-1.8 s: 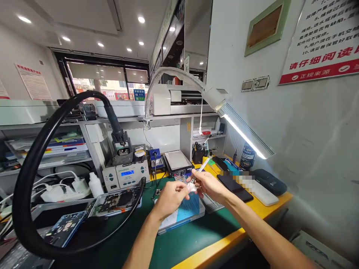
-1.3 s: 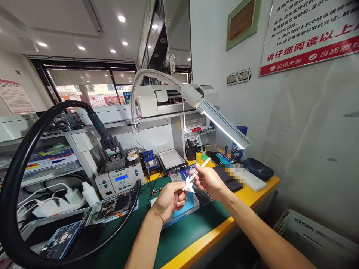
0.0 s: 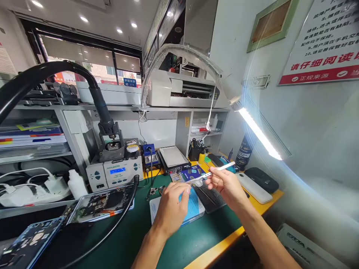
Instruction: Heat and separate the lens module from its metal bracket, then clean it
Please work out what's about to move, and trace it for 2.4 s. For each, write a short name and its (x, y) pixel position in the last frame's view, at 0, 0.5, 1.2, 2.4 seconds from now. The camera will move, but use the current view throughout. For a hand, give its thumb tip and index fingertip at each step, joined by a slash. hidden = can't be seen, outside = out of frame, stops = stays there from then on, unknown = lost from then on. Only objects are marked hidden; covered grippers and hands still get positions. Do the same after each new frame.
metal tweezers: (209, 174) (208, 177) (230, 195) (225, 200)
small white wipe: (194, 183) (185, 181) (182, 167) hidden
left hand: (192, 189)/(197, 189) (182, 186)/(186, 184) (179, 158)/(181, 160) (180, 201)/(178, 205)
right hand: (209, 168)/(208, 174) (208, 169)/(207, 180) (225, 186)/(225, 198) (223, 196)/(221, 199)

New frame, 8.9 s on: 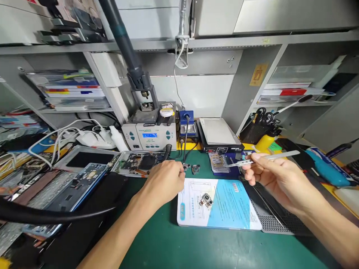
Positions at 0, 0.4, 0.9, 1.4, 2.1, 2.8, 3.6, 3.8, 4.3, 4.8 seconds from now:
metal tweezers: (262, 158) (264, 157) (261, 160) (270, 170) (290, 174) (292, 174) (291, 175) (292, 175) (292, 175) (299, 173)
silver two-lens camera bracket: (185, 167) (188, 167) (181, 165) (212, 171) (257, 168) (256, 166) (256, 166) (257, 166) (257, 166) (266, 164)
left hand: (180, 172)/(180, 178) (186, 169)/(181, 171) (179, 170)/(175, 171) (201, 172)/(201, 169) (245, 170)/(253, 170) (244, 171)/(253, 165) (243, 172)/(257, 163) (242, 171)/(255, 162) (244, 173)/(260, 164) (250, 171)/(275, 160)
right hand: (252, 153)/(247, 164) (253, 153)/(247, 161) (249, 155)/(245, 166) (256, 158)/(256, 175) (267, 174)/(257, 181) (267, 175)/(257, 182) (266, 172)/(258, 182) (268, 173)/(258, 182) (267, 173)/(256, 182) (273, 171)/(261, 181)

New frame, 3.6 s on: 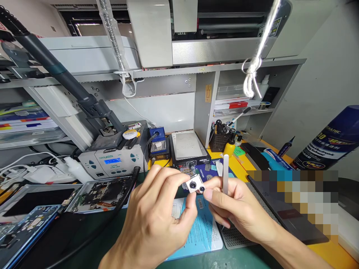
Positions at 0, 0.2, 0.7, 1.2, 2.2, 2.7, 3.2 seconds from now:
metal tweezers: (225, 188) (225, 188) (226, 188) (228, 186) (254, 178) (248, 180) (222, 185)
silver two-lens camera bracket: (196, 185) (196, 185) (196, 186) (201, 183) (223, 167) (219, 172) (192, 178)
left hand: (186, 192)/(191, 183) (186, 192)/(190, 183) (186, 194)/(193, 185) (189, 192)/(200, 180) (213, 175)/(223, 161) (210, 180)/(220, 166) (183, 183)/(189, 172)
right hand: (205, 190)/(202, 200) (205, 191)/(201, 200) (205, 191)/(200, 200) (207, 189)/(202, 200) (232, 173)/(231, 187) (225, 178)/(226, 191) (203, 179)/(193, 181)

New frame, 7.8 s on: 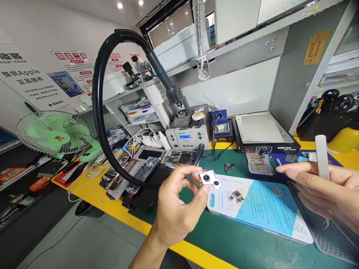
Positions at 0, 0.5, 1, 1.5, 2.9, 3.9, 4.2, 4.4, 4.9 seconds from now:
metal tweezers: hidden hidden (322, 183) (324, 179) (318, 176) (314, 176) (313, 176) (313, 176) (309, 180)
silver two-lens camera bracket: (209, 179) (210, 179) (208, 169) (224, 160) (230, 156) stops
left hand: (206, 186)/(201, 172) (206, 187)/(202, 174) (207, 174)/(202, 165) (224, 164)/(221, 156) (231, 154)/(227, 150) (234, 152)/(234, 153) (231, 176)/(229, 178) (226, 179)/(225, 181) (219, 171)/(220, 178)

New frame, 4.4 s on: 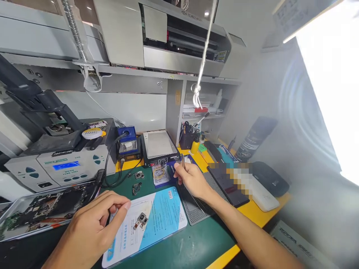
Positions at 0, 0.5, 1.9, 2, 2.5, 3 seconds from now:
metal tweezers: (183, 174) (182, 178) (170, 178) (171, 177) (173, 175) (186, 162)
camera module with flex connector: (141, 220) (141, 220) (138, 218) (137, 211) (130, 195) (159, 147)
left hand: (127, 207)/(128, 209) (118, 201)/(120, 209) (135, 222)/(134, 221) (135, 216)/(133, 213) (128, 200)/(130, 191) (159, 155)/(161, 143)
right hand: (175, 163)/(177, 178) (173, 171)/(187, 181) (164, 173)/(163, 183) (165, 172)/(164, 182) (168, 173)/(167, 181) (173, 162)/(172, 167)

